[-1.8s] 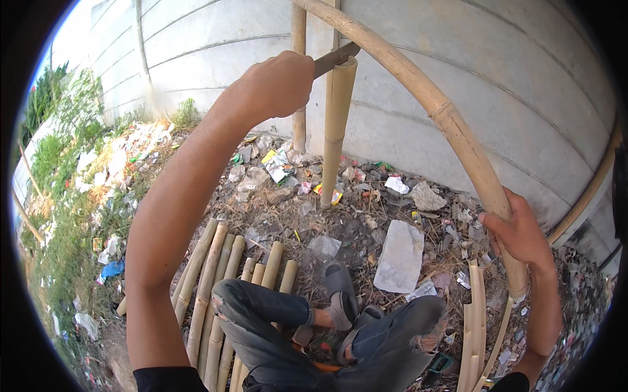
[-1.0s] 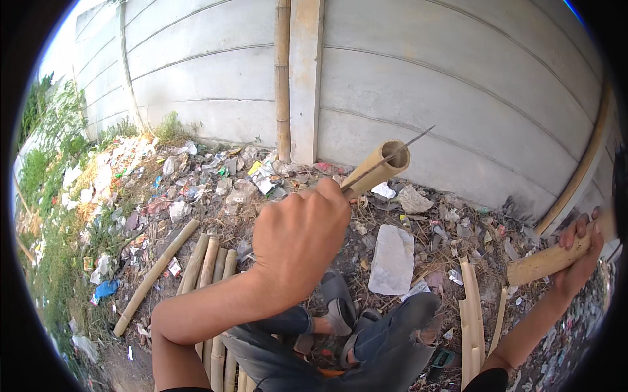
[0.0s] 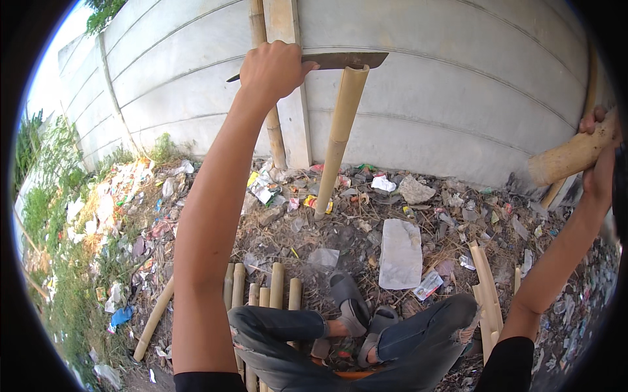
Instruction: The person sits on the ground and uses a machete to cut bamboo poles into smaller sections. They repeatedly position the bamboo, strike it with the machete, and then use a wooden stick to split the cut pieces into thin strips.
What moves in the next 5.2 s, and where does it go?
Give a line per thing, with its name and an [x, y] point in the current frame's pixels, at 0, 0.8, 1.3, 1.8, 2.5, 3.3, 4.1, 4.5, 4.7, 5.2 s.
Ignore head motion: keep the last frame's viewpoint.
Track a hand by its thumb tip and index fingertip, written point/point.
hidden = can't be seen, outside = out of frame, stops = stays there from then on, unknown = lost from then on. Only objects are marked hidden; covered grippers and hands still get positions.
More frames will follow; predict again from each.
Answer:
machete: [319, 62] [287, 68] [296, 73] [299, 74] [298, 75] [326, 109] [360, 155] [308, 97] [308, 99] [313, 105]
tan bamboo striking stick: [599, 140] [495, 118] [592, 156] [586, 169] [578, 104] [560, 78] [556, 98] [588, 156] [583, 189] [587, 183]
yellowish bamboo section: [337, 142] [317, 136] [322, 142] [324, 142] [321, 144] [330, 162] [352, 179] [322, 156] [322, 158] [325, 161]
left hand: [316, 63]/[287, 70] [279, 81]/[256, 98] [286, 85]/[260, 98] [285, 91]/[262, 102] [284, 91]/[257, 96] [308, 129]/[287, 137] [313, 181]/[309, 180] [289, 119]/[271, 129] [291, 122]/[270, 135] [296, 126]/[273, 137]

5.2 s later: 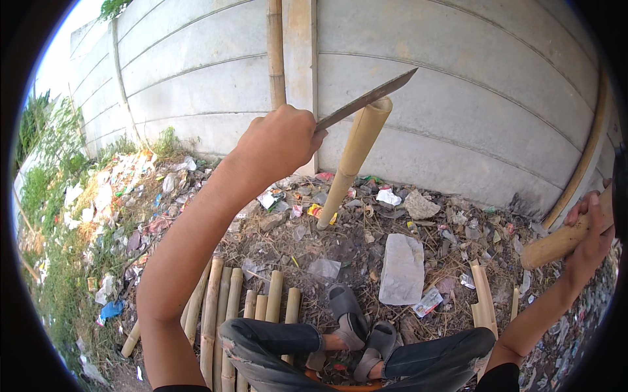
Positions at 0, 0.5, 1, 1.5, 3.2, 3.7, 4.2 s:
machete: [341, 114] [333, 110] [334, 103] [350, 120] [325, 79] [324, 88] [337, 95]
tan bamboo striking stick: [601, 216] [595, 183] [471, 131] [592, 189] hidden [443, 153] [582, 146]
yellowish bamboo section: [345, 173] [342, 174] [346, 169] [345, 173] [348, 155] [344, 148] [353, 141]
left hand: [322, 134]/[295, 143] [314, 127]/[287, 134] [315, 120]/[285, 123] [331, 144]/[308, 149] [314, 88]/[288, 90] [320, 95]/[298, 96] [335, 101]/[312, 104]
right hand: [594, 197]/[595, 185] [573, 185]/[575, 177] [497, 219]/[503, 198] [584, 181]/[582, 166] unknown

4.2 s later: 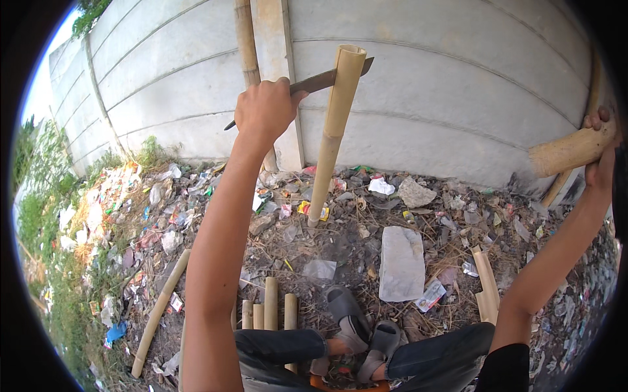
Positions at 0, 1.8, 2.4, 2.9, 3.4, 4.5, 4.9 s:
machete: [309, 85] [314, 109] [315, 148] [308, 165] [302, 160] [307, 178] [307, 188]
tan bamboo striking stick: [599, 137] [545, 132] [552, 150] [380, 188] [479, 175] [367, 211] [453, 168]
yellowish bamboo section: [332, 137] [331, 124] [340, 128] [336, 139] [328, 132] [326, 146] [331, 155]
left hand: [307, 92]/[281, 99] [308, 119]/[288, 122] [315, 157]/[301, 160] [299, 174]/[282, 172] [295, 168]/[275, 174] [305, 183]/[290, 185] [305, 194]/[295, 198]
right hand: [602, 106]/[595, 109] [553, 105]/[550, 106] [559, 119]/[559, 121] [391, 255]/[394, 246] [423, 196]/[428, 195] [369, 264]/[372, 266] [435, 165]/[440, 166]

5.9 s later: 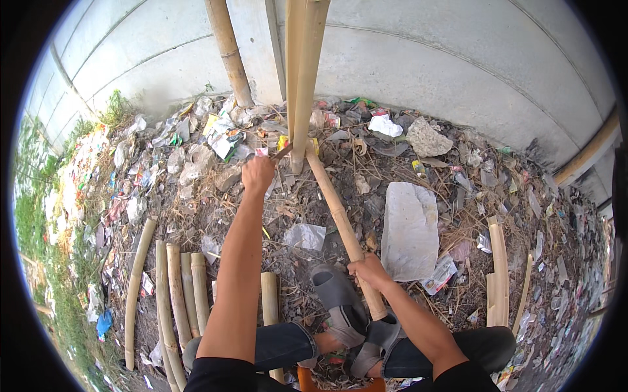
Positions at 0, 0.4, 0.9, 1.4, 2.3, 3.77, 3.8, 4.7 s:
machete: [280, 155] [258, 147] [254, 225] [289, 348] [162, 342] [245, 261] [245, 260] [184, 294]
tan bamboo striking stick: [341, 218] [417, 162] [486, 249] [474, 254] stops
yellowish bamboo section: [304, 59] [250, 37] [248, 80] [215, 150] [215, 150] [379, 151] [398, 156] [506, 332]
left hand: [276, 160]/[265, 168] [252, 160]/[243, 172] [242, 245]/[235, 259] [281, 373]/[317, 366] [178, 354]/[189, 349] [258, 287]/[265, 286] [257, 286]/[265, 285] [191, 311]/[193, 304]
right hand: [351, 269]/[353, 270] [400, 250]/[400, 248] [468, 265]/[476, 262] outside/[336, 383] [386, 222]/[383, 205] [463, 269]/[470, 246] [475, 285]/[483, 262] [493, 357]/[500, 350]

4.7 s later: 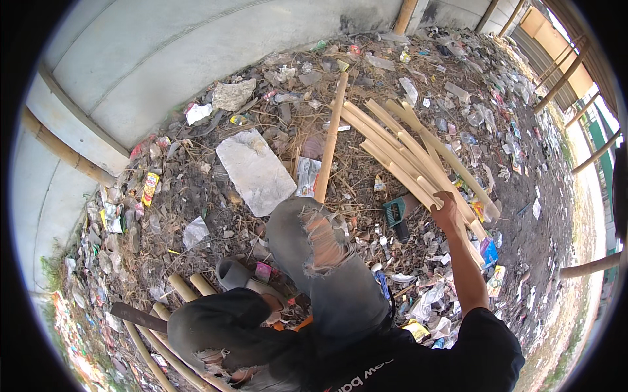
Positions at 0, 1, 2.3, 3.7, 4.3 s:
machete: [149, 321] [184, 117] [200, 146] hidden [321, 141]
yellowish bamboo section: [417, 176] [384, 138] stops
greenish bamboo section: [191, 299] [191, 299] [58, 271] [99, 163] [105, 187]
left hand: [159, 329]/[161, 326] [160, 218]/[156, 197] unknown
right hand: [436, 205]/[436, 194] [174, 129]/[180, 134] [190, 144]/[196, 156] unknown

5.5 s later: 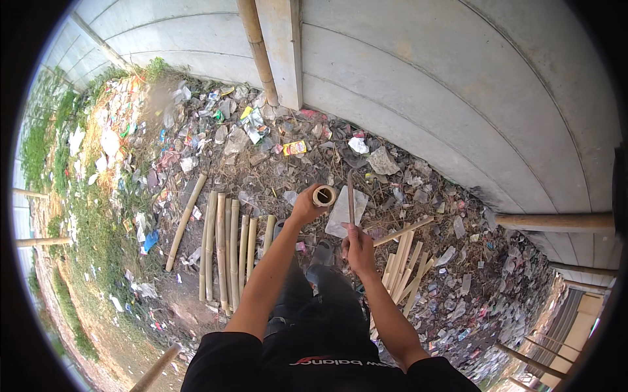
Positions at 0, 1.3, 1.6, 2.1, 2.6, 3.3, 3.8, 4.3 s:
machete: [351, 211] [338, 174] [336, 172] [331, 173] [317, 182] [269, 156] [257, 109] [278, 162]
tan bamboo striking stick: [400, 233] [400, 233] [400, 233] [400, 233] [400, 233] [400, 233] [392, 241] [394, 249]
greenish bamboo section: [322, 199] [327, 185] [325, 185] [311, 188] [310, 188] [316, 180] [291, 182] [319, 182]
left hand: [329, 207]/[325, 189] [334, 188]/[325, 175] [331, 188]/[321, 176] [324, 233]/[308, 205] [309, 213]/[304, 199] [269, 189]/[266, 186] [248, 174]/[242, 172] [275, 198]/[274, 196]
right hand: [352, 226]/[341, 228] [332, 187]/[344, 169] [328, 188]/[337, 173] [322, 186]/[326, 181] [336, 201]/[337, 196] [347, 275]/[349, 280] [361, 251]/[366, 256] [366, 277]/[366, 278]

